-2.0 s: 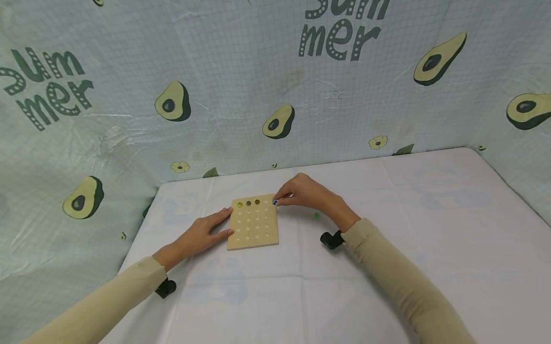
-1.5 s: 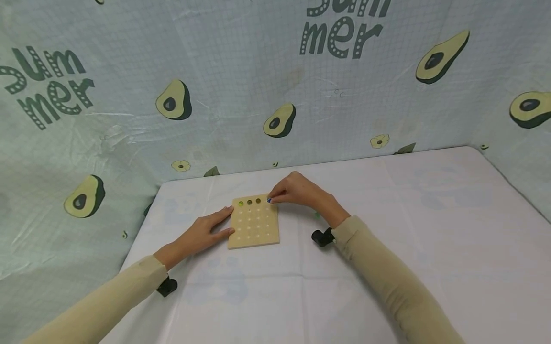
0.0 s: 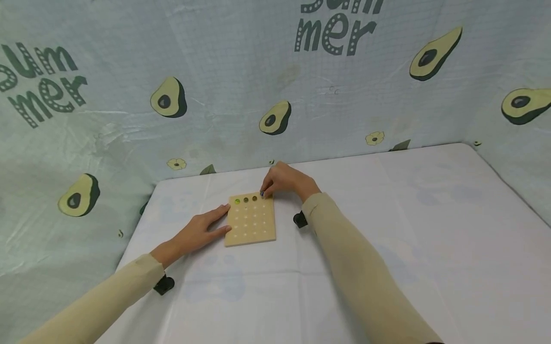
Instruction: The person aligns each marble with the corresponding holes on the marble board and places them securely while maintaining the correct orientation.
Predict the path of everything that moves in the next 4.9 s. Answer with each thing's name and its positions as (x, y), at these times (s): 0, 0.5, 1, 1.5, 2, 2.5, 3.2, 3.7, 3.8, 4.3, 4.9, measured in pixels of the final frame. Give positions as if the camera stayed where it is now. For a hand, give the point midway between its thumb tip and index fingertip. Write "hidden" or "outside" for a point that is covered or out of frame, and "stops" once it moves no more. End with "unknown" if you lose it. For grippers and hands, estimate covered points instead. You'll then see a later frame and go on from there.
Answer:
right hand: (259, 195) (259, 197) (260, 198) (283, 199) (311, 205) (324, 207) (329, 207) (327, 210) stops

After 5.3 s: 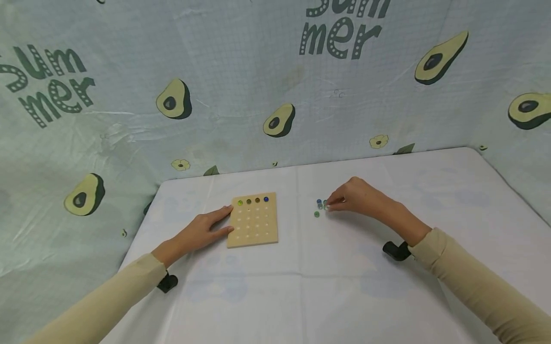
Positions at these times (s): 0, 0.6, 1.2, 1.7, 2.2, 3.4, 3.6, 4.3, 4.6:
clear glass marble: (327, 208) (318, 207) (304, 208) (295, 208) (284, 208) (269, 209) (268, 209) (262, 210) (257, 210)
right hand: (324, 209) (315, 210) (301, 209) (292, 210) (282, 210) (265, 210) (264, 210) (259, 210) (254, 211)

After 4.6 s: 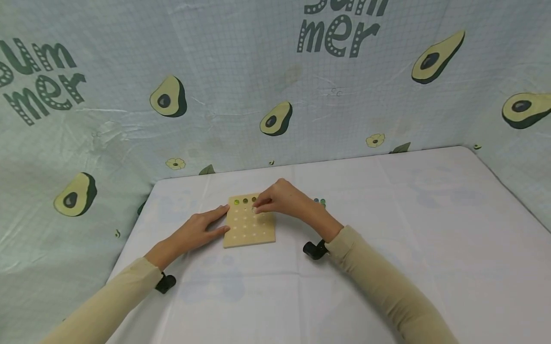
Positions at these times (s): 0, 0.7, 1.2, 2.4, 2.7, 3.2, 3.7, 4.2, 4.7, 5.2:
clear glass marble: (254, 210) (240, 210) (236, 208) stops
right hand: (251, 210) (238, 210) (231, 208) (277, 204) (306, 197) (322, 202) (319, 202) stops

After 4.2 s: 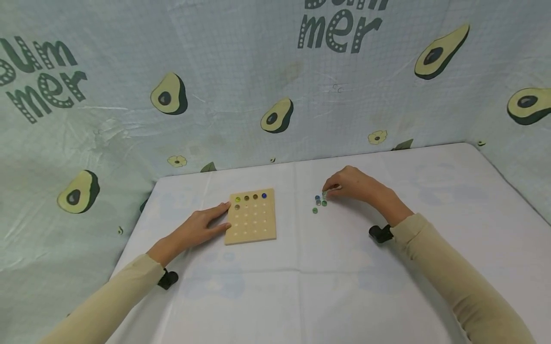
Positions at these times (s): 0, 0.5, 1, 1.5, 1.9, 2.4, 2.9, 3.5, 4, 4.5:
green glass marble: (324, 194) (325, 192) (322, 193) (318, 193) (316, 193) (310, 194) (302, 196) (288, 200) (277, 204) (272, 206)
right hand: (322, 195) (322, 194) (320, 196) (317, 195) (314, 196) (309, 196) (300, 198) (286, 202) (275, 205) (270, 209)

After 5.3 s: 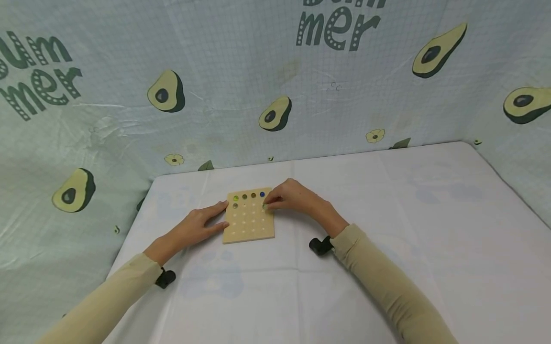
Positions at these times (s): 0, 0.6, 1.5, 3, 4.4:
green glass marble: (264, 206) (256, 206) (247, 204) stops
right hand: (261, 208) (253, 207) (244, 206) (241, 204) (320, 201)

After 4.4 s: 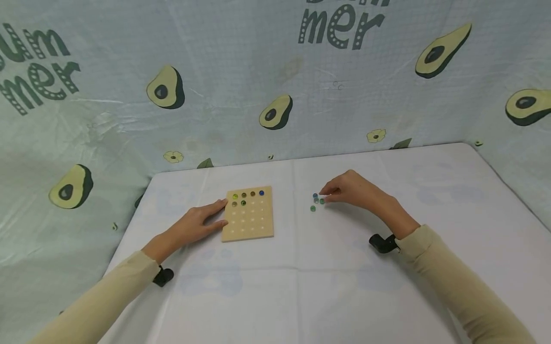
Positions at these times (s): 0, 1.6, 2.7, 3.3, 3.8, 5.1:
green glass marble: (322, 201) (320, 197) (304, 198) (296, 198) (285, 198) (269, 200)
right hand: (320, 200) (318, 199) (302, 200) (294, 200) (283, 200) (267, 202)

